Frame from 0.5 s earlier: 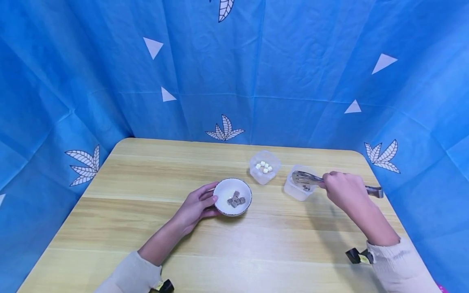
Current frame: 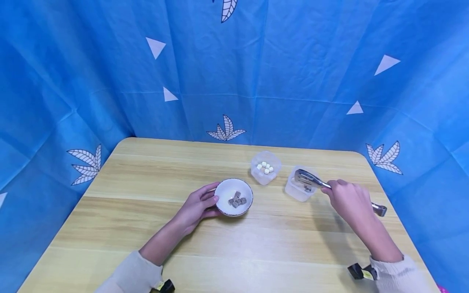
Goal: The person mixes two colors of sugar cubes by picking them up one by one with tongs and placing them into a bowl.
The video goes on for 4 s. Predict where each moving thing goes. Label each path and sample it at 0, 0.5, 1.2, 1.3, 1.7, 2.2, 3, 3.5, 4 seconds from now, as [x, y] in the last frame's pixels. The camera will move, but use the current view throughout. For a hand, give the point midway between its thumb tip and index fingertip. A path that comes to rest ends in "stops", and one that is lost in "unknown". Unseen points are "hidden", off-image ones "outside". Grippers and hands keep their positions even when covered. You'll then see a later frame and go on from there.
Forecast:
metal tongs: [338, 191] [336, 194] [327, 193] [326, 192] [318, 190] [301, 189] [288, 192] [299, 201] [298, 207]
right hand: [325, 191] [324, 194] [317, 188] [316, 188] [308, 189] [292, 189] [277, 191] [287, 201] [285, 211]

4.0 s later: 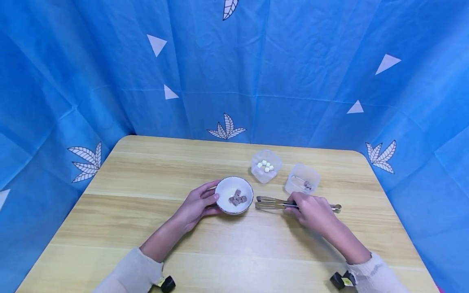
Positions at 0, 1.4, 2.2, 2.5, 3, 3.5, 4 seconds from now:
metal tongs: [298, 205] [283, 193] [293, 187] [307, 180] [330, 175] [343, 172] [343, 173]
right hand: [285, 208] [271, 193] [281, 185] [296, 178] [315, 171] [327, 172] [326, 176]

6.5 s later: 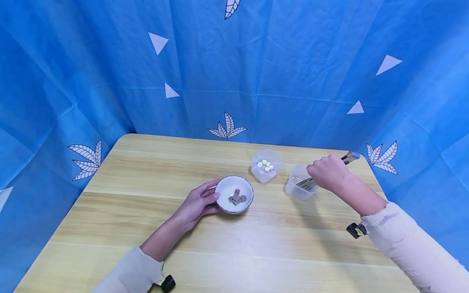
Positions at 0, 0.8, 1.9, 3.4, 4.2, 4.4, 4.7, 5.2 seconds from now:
metal tongs: [328, 171] [334, 178] [341, 182] [313, 188] [283, 193] [283, 192] [286, 189] [326, 174]
right hand: [317, 173] [321, 181] [327, 183] [300, 187] [271, 192] [269, 191] [273, 188] [308, 175]

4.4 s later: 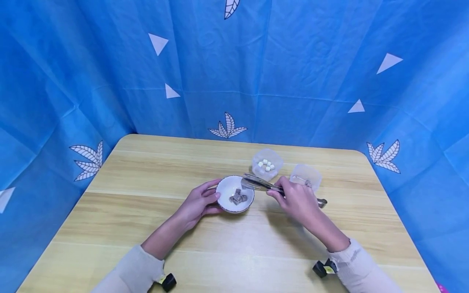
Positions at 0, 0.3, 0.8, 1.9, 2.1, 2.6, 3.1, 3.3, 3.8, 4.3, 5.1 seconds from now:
metal tongs: [284, 191] [287, 188] [326, 173] [332, 173] [333, 174] [333, 173] [333, 173] [335, 178] [342, 182] [321, 183] [283, 187]
right hand: [270, 191] [274, 188] [308, 174] [323, 175] [322, 175] [323, 175] [320, 174] [321, 179] [328, 183] [308, 181] [272, 188]

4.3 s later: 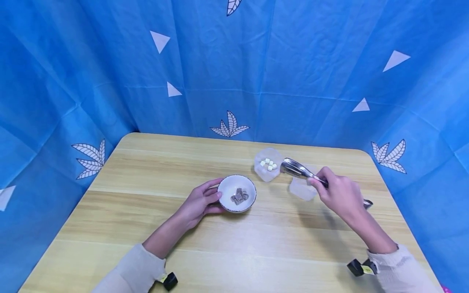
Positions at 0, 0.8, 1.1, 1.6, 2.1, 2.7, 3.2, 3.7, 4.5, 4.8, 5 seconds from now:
metal tongs: [325, 183] [286, 187] [285, 187] [303, 179] [336, 171] [351, 166] [339, 170] stops
right hand: [311, 181] [274, 188] [272, 187] [289, 177] [318, 170] [332, 169] [327, 174] [328, 168] [330, 169] stops

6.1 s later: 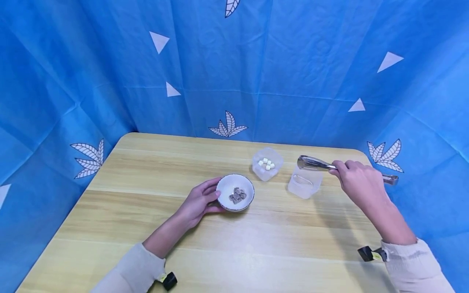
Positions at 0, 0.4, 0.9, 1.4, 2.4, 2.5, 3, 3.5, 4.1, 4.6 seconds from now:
metal tongs: [344, 170] [333, 172] [309, 176] [292, 183] [291, 182] [292, 179] [308, 160] [308, 148] [288, 141] [279, 141]
brown sugar cube: hidden hidden hidden [253, 179] [245, 192] stops
right hand: [332, 167] [320, 168] [297, 175] [280, 182] [278, 180] [280, 177] [292, 160] [293, 150] [278, 140] [270, 142]

